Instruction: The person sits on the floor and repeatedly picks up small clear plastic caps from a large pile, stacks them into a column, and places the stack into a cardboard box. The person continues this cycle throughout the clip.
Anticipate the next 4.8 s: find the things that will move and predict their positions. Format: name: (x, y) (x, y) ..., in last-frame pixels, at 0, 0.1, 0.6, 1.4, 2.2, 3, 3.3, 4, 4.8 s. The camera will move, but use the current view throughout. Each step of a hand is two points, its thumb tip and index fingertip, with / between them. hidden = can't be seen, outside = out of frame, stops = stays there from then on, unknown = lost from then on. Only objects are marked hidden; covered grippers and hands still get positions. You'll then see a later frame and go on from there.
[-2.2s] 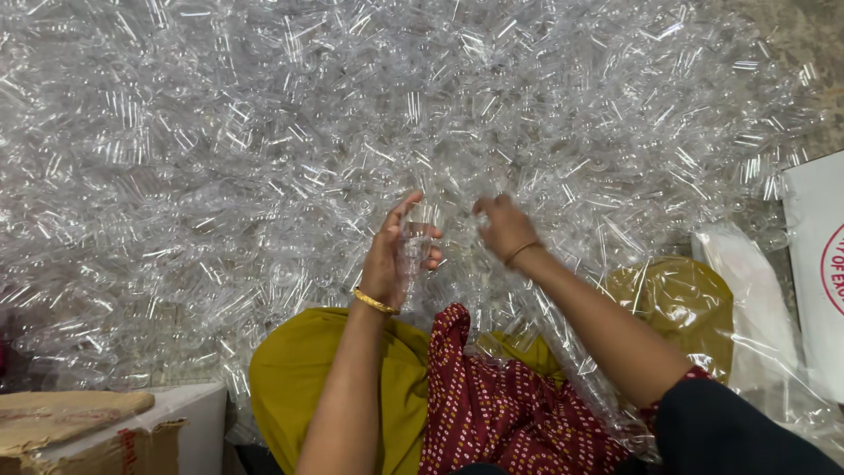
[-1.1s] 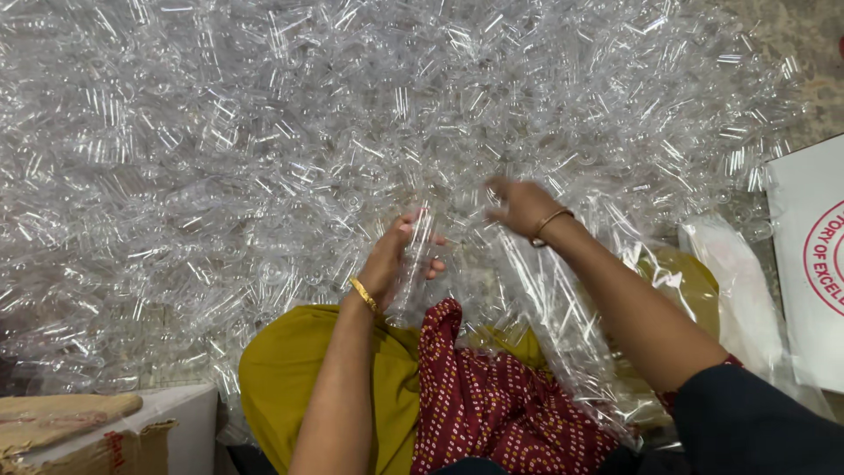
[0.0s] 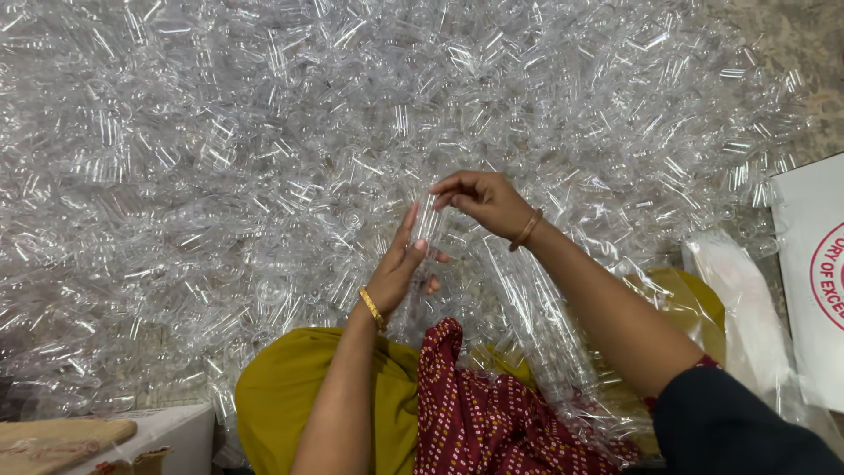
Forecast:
stack of clear plastic caps: (421, 251) (418, 248) (431, 235) (312, 285) (377, 425) (346, 429) (378, 463) outside outside
left hand: (423, 243)/(413, 205) (420, 237)/(410, 202) (429, 255)/(420, 216) (309, 306)/(298, 267) (394, 465)/(367, 414) outside/(350, 440) outside outside outside
right hand: (455, 200)/(438, 191) (472, 185)/(460, 175) (477, 172)/(471, 172) (395, 308)/(402, 273) (470, 455)/(469, 444) outside outside outside (828, 451)/(821, 421)

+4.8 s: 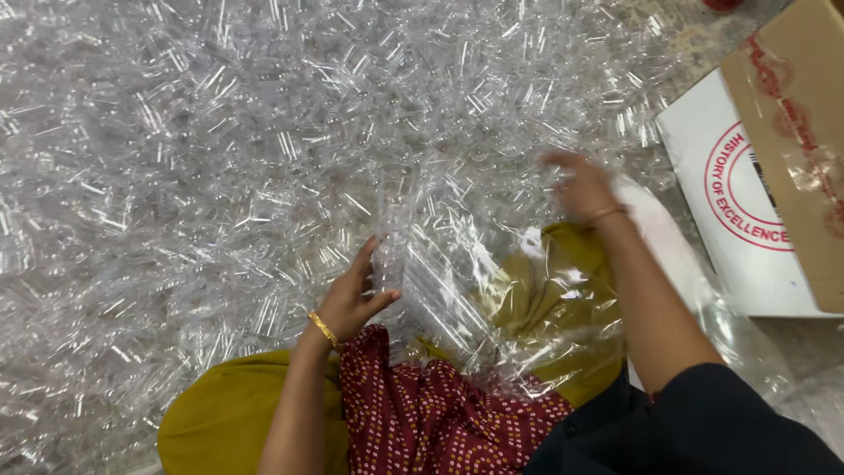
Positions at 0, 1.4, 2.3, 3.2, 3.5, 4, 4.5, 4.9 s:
stack of clear plastic caps: (394, 224) (383, 170) (430, 202) (438, 193) (430, 198) (453, 197) (459, 200) (520, 206)
left hand: (401, 295)/(376, 234) (417, 275)/(368, 222) (439, 296)/(403, 253) (454, 297)/(427, 249) (452, 270)/(448, 243) (456, 268)/(463, 242) (460, 269)/(473, 242) (501, 281)/(499, 254)
right hand: (565, 181)/(553, 160) (433, 287)/(421, 255) (452, 262)/(450, 199) (474, 275)/(467, 218) (465, 312)/(463, 267) (477, 319)/(478, 269) (490, 319)/(491, 269) (550, 328)/(553, 277)

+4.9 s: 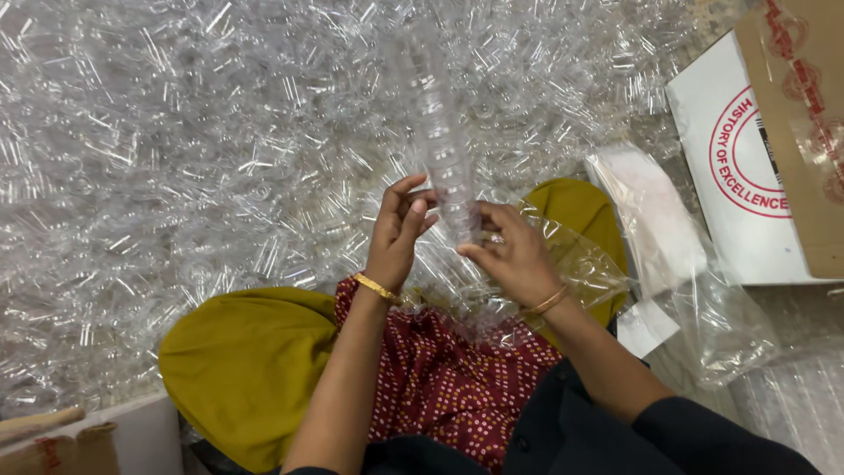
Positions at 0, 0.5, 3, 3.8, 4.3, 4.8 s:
stack of clear plastic caps: (439, 139) (566, 189) hidden hidden hidden hidden
stack of clear plastic caps: hidden hidden hidden (256, 210) (246, 196) (302, 209)
left hand: (418, 206)/(423, 185) (550, 294)/(559, 284) (249, 180)/(206, 164) (232, 189)/(241, 180) (256, 188)/(254, 177) (284, 187)/(304, 216)
right hand: (459, 251)/(470, 209) (599, 301)/(614, 251) unknown

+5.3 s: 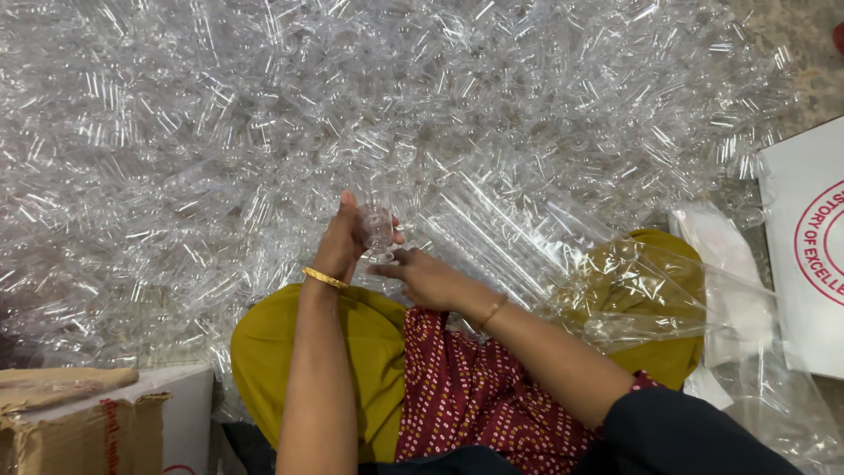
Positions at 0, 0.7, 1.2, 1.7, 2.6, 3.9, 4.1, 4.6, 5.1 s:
stack of clear plastic caps: (377, 224) (375, 235) (413, 228) (432, 231) (453, 219) (429, 129) (425, 129) (411, 124) (413, 139)
left hand: (346, 195)/(389, 219) (355, 200)/(384, 185) (386, 216)/(413, 219) (400, 223)/(423, 228) (448, 212)/(456, 201) (442, 139)/(427, 108) (418, 130)/(420, 109) (408, 127)/(383, 93) (402, 130)/(375, 103)
right hand: (404, 287)/(376, 269) (395, 287)/(379, 256) (454, 200)/(454, 173) (468, 213)/(466, 188) (686, 146)/(681, 147) (468, 98)/(473, 94) (468, 108)/(474, 88) (474, 135)/(488, 123) (449, 175)/(440, 173)

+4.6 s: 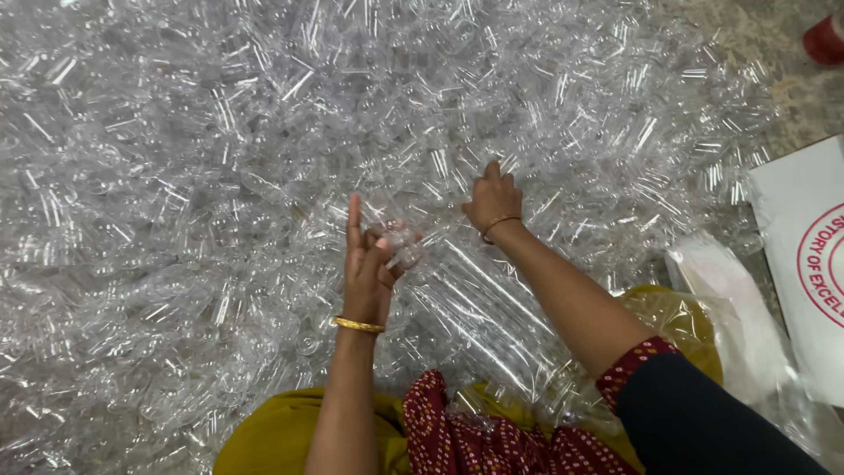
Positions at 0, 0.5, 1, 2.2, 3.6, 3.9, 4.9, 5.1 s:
stack of clear plastic caps: (392, 232) (396, 244) (411, 256) (425, 244) (419, 242) (418, 225) (396, 216) (386, 226)
left hand: (389, 241)/(356, 198) (383, 240)/(348, 209) (425, 272)/(374, 220) (426, 282)/(407, 239) (432, 282)/(407, 252) (431, 277)/(405, 246) (420, 276)/(389, 248) (408, 274)/(377, 248)
right hand: (462, 208)/(476, 194) (442, 282)/(431, 274) (452, 273)/(447, 276) (451, 213)/(452, 209) (460, 159)/(452, 154) (439, 162)/(419, 153) (402, 145)/(388, 132) (391, 178)/(378, 155)

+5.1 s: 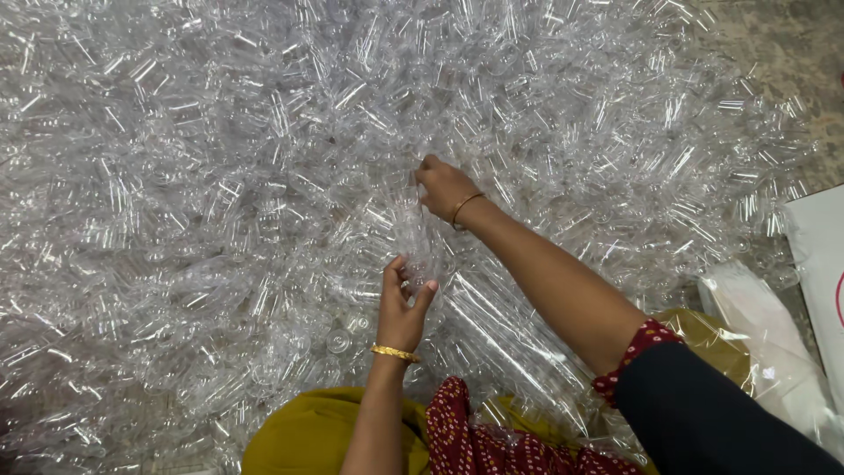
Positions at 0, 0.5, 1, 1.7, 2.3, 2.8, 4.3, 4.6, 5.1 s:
stack of clear plastic caps: (417, 237) (427, 215) (410, 222) (419, 240) (435, 266) (434, 263) (479, 271) (468, 253) (457, 239)
left hand: (435, 284)/(407, 257) (446, 289)/(419, 257) (431, 287)/(404, 256) (442, 325)/(423, 283) (418, 341)/(441, 312) (414, 331)/(430, 307) (457, 354)/(447, 307) (454, 345)/(440, 298) (438, 325)/(443, 313)
right hand: (424, 192)/(414, 170) (433, 136)/(417, 131) (427, 140)/(427, 141) (437, 349)/(437, 299) (440, 394)/(444, 346) (451, 383)/(442, 337) (486, 289)/(538, 186) (475, 330)/(506, 230) (463, 334)/(466, 281)

